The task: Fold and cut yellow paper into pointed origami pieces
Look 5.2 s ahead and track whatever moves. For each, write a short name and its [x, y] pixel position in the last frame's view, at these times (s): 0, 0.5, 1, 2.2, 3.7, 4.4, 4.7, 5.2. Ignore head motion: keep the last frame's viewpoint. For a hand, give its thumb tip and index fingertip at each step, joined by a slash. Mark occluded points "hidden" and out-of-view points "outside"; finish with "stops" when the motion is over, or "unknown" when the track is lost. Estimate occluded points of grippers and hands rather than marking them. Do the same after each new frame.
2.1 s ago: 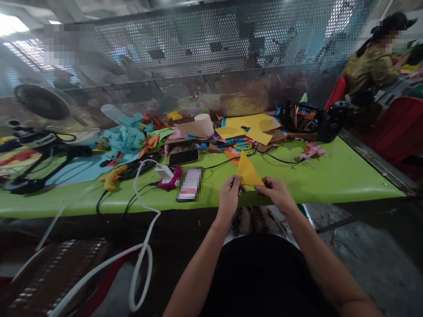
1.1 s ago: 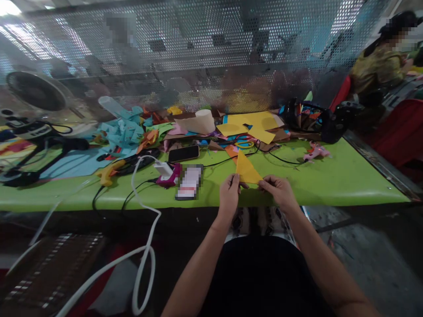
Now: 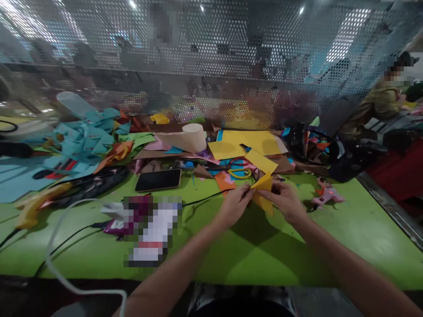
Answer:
folded yellow paper triangle: [263, 190] [267, 209] [268, 206] [261, 200] [263, 197] [263, 207] [255, 192] [255, 189]
left hand: [254, 190]/[252, 200] [257, 201]/[258, 210] [262, 200]/[254, 212] [254, 194]/[248, 206] [250, 195]/[251, 191] [255, 197]/[254, 205] [246, 188]/[246, 194] [246, 188]/[244, 201]
right hand: [259, 191]/[260, 189] [257, 197]/[263, 196] [270, 185]/[272, 188] [265, 190]/[264, 189] [265, 196]/[264, 190] [265, 200]/[260, 199] [264, 191]/[261, 194] [262, 193]/[267, 200]

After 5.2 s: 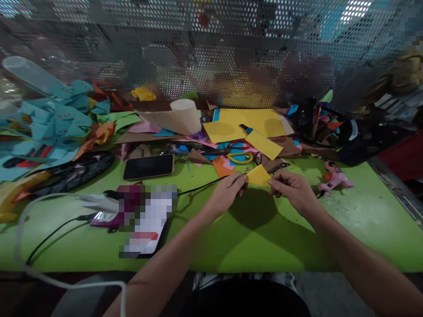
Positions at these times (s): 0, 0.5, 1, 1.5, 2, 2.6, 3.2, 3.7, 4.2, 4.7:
folded yellow paper triangle: [258, 176] [261, 174] [261, 175] [254, 182] [255, 180] [262, 184] [269, 192] [269, 192] [266, 188] [258, 179]
left hand: [247, 176]/[245, 189] [242, 170]/[241, 183] [246, 175]/[241, 186] [250, 178]/[243, 189] [248, 177]/[242, 188] [255, 184]/[247, 194] [258, 189]/[251, 200] [255, 186]/[249, 198] [251, 181]/[248, 193] [251, 181]/[245, 191]
right hand: [267, 181]/[271, 188] [270, 178]/[277, 187] [271, 179]/[277, 187] [264, 186]/[265, 192] [263, 189]/[265, 192] [260, 192]/[260, 188] [263, 187]/[266, 188] [268, 181]/[269, 187] [270, 177]/[269, 183] [261, 187]/[266, 193]

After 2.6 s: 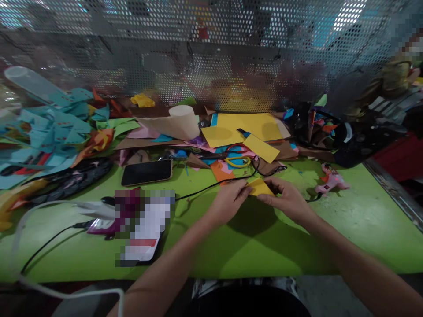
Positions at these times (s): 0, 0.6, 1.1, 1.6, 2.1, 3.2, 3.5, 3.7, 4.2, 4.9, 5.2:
folded yellow paper triangle: [260, 188] [266, 196] [267, 196] [264, 191] [256, 183] [255, 174] [250, 183] [249, 184] [254, 184] [253, 178] [253, 176]
left hand: [253, 188]/[246, 198] [256, 193]/[249, 203] [252, 190]/[247, 201] [249, 185]/[246, 197] [249, 184]/[243, 195] [239, 175]/[237, 185] [250, 185]/[245, 190] [249, 187]/[242, 192] [249, 189]/[245, 194] [243, 183]/[237, 190] [243, 181]/[238, 189]
right hand: [258, 195]/[258, 191] [261, 191]/[264, 191] [265, 184]/[267, 190] [267, 181]/[267, 187] [259, 191]/[264, 196] [268, 178]/[271, 185] [261, 188]/[266, 195] [259, 189]/[262, 195] [260, 191]/[266, 198] [264, 183]/[267, 190] [266, 179]/[268, 186]

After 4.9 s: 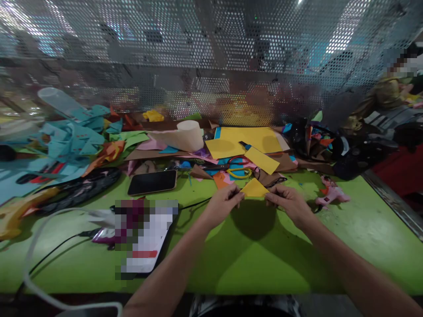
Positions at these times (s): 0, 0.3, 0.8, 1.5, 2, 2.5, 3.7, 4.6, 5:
folded yellow paper triangle: [254, 189] [255, 187] [254, 187] [249, 190] [260, 212] [224, 174] [214, 169] [223, 172] [222, 172]
yellow-handled scissors: [238, 173] [238, 173] [238, 173] [238, 173] [238, 173] [246, 170] hidden [253, 192] [253, 192]
left hand: [245, 193]/[238, 201] [244, 192]/[239, 200] [242, 192]/[238, 199] [247, 192]/[239, 198] [252, 199]/[256, 202] [224, 177]/[222, 180] [215, 176]/[212, 177] [221, 178]/[218, 177] [221, 178]/[218, 178]
right hand: [264, 194]/[268, 201] [267, 191]/[268, 198] [269, 190]/[271, 196] [272, 188]/[271, 192] [270, 200]/[265, 201] [246, 174]/[239, 167] unknown

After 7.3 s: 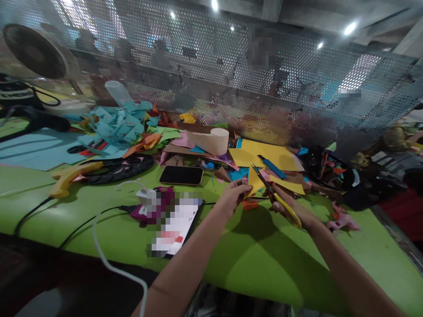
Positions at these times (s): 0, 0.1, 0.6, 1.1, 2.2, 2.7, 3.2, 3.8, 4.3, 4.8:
folded yellow paper triangle: [254, 181] [254, 182] [259, 187] [258, 185] [258, 179] [262, 183] [260, 183] [253, 184] [236, 187] [233, 182]
yellow-handled scissors: [276, 197] [278, 199] [279, 201] [277, 195] hidden hidden hidden hidden [263, 178] [263, 178]
square yellow paper sheet: [245, 158] [245, 158] [245, 158] [245, 158] [245, 158] [245, 158] [245, 158] [245, 158] [243, 157] [260, 148]
left hand: [254, 188]/[246, 186] [254, 187]/[246, 186] [259, 193]/[250, 190] [257, 191]/[249, 189] [257, 186]/[256, 186] [262, 186]/[262, 187] [254, 183]/[256, 179] [248, 187]/[250, 179] [231, 187]/[237, 173] [237, 178]/[228, 155]
right hand: [271, 204]/[266, 197] [271, 205]/[265, 198] [271, 203]/[262, 196] [268, 195]/[267, 198] [259, 183]/[263, 180] [266, 186]/[266, 177] [267, 187]/[265, 178] [271, 183]/[265, 182] [250, 168]/[244, 162] [274, 161]/[271, 158]

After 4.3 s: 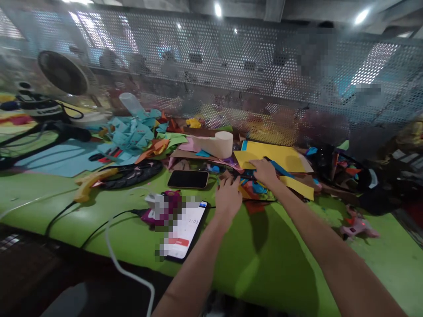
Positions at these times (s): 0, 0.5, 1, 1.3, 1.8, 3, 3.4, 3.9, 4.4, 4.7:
square yellow paper sheet: [248, 159] [263, 151] [277, 259] [267, 250] [269, 241] [275, 258] [260, 266] [265, 248] [264, 242] [264, 242]
left hand: [236, 191]/[241, 176] [241, 182]/[232, 159] [252, 278]/[279, 273] [259, 281]/[278, 272] [270, 263]/[274, 263] outside/[269, 269] [256, 305]/[282, 282] [266, 266]/[268, 266] [261, 250]/[258, 253] [259, 249]/[256, 246]
right hand: [255, 170]/[249, 164] [278, 163]/[275, 160] [297, 247]/[291, 240] [320, 278]/[305, 257] [310, 276]/[304, 273] [299, 309]/[290, 273] [301, 315]/[291, 277] [310, 293]/[304, 262] [305, 312]/[296, 279] [304, 313]/[295, 281]

